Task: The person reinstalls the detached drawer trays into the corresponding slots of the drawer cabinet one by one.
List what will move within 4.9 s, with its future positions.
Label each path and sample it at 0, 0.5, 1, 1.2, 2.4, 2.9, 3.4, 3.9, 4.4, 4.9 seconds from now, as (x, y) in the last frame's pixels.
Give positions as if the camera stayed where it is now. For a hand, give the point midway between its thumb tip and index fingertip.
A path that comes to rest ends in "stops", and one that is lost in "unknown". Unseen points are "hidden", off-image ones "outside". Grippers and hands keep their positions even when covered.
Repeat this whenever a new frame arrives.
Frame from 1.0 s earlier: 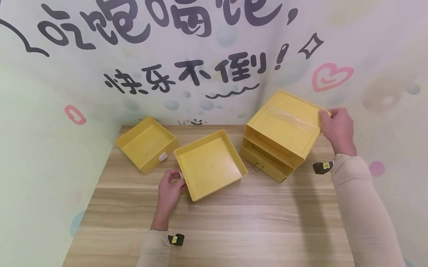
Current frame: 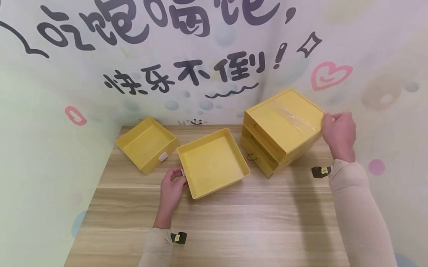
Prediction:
yellow drawer tray: (213, 163) (219, 161) (222, 158) (223, 158) (229, 156) (229, 156) (229, 154) (230, 153) stops
left hand: (185, 173) (189, 169) (193, 166) (194, 165) (200, 163) (200, 162) (200, 161) stops
right hand: (330, 117) (330, 120) (331, 123) (332, 124) stops

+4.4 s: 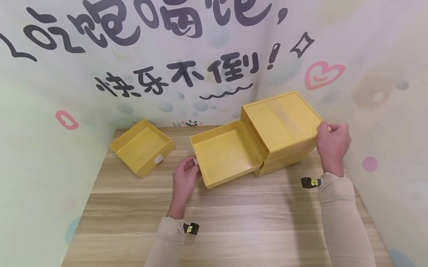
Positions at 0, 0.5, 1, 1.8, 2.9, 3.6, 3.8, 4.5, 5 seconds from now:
yellow drawer tray: (227, 154) (228, 154) (230, 153) (232, 152) (236, 152) (238, 151) (238, 151) (240, 151) (242, 149)
left hand: (197, 161) (198, 161) (201, 160) (204, 157) (214, 154) (218, 153) (219, 152) (223, 150) (227, 148)

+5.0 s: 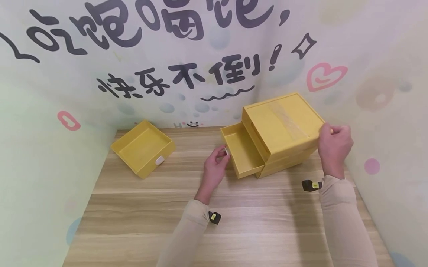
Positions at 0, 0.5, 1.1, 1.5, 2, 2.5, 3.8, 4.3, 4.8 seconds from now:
yellow drawer tray: (243, 151) (245, 150) (247, 149) (249, 149) (250, 150) (251, 149) (254, 147) stops
left hand: (228, 150) (232, 149) (236, 148) (241, 146) (245, 145) (247, 144) (249, 143) (247, 143) (225, 148)

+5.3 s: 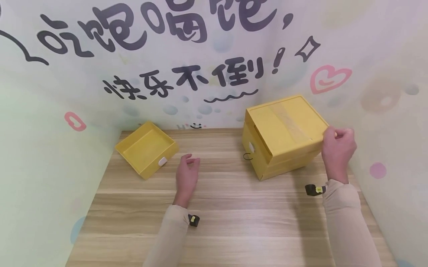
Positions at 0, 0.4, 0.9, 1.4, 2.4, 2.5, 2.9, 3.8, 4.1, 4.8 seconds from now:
yellow drawer tray: (147, 150) (147, 150) (147, 150) (147, 150) (146, 149) (147, 149) (147, 148) (152, 151) (156, 151) (173, 151)
left hand: (194, 157) (177, 163) (168, 166) (166, 166) (161, 162) (161, 162) (162, 161) (165, 165) (167, 167) (177, 174)

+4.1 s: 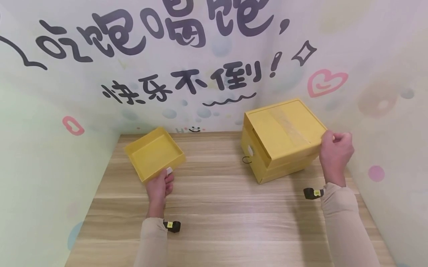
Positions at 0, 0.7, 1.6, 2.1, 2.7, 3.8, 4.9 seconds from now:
yellow drawer tray: (155, 154) (172, 154) (190, 162) (191, 161) (191, 161) (188, 159) (198, 152)
left hand: (166, 170) (176, 177) (178, 183) (178, 180) (179, 180) (173, 176) (176, 169)

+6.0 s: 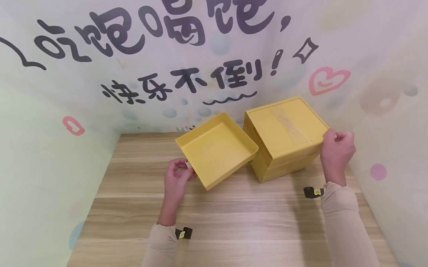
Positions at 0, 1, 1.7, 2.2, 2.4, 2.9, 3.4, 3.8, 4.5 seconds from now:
yellow drawer tray: (217, 151) (226, 152) (230, 152) (233, 151) (235, 149) (238, 148) (239, 147) (241, 147) (243, 145)
left hand: (189, 165) (196, 165) (201, 163) (204, 160) (207, 159) (213, 156) (214, 153) (217, 151) (222, 149)

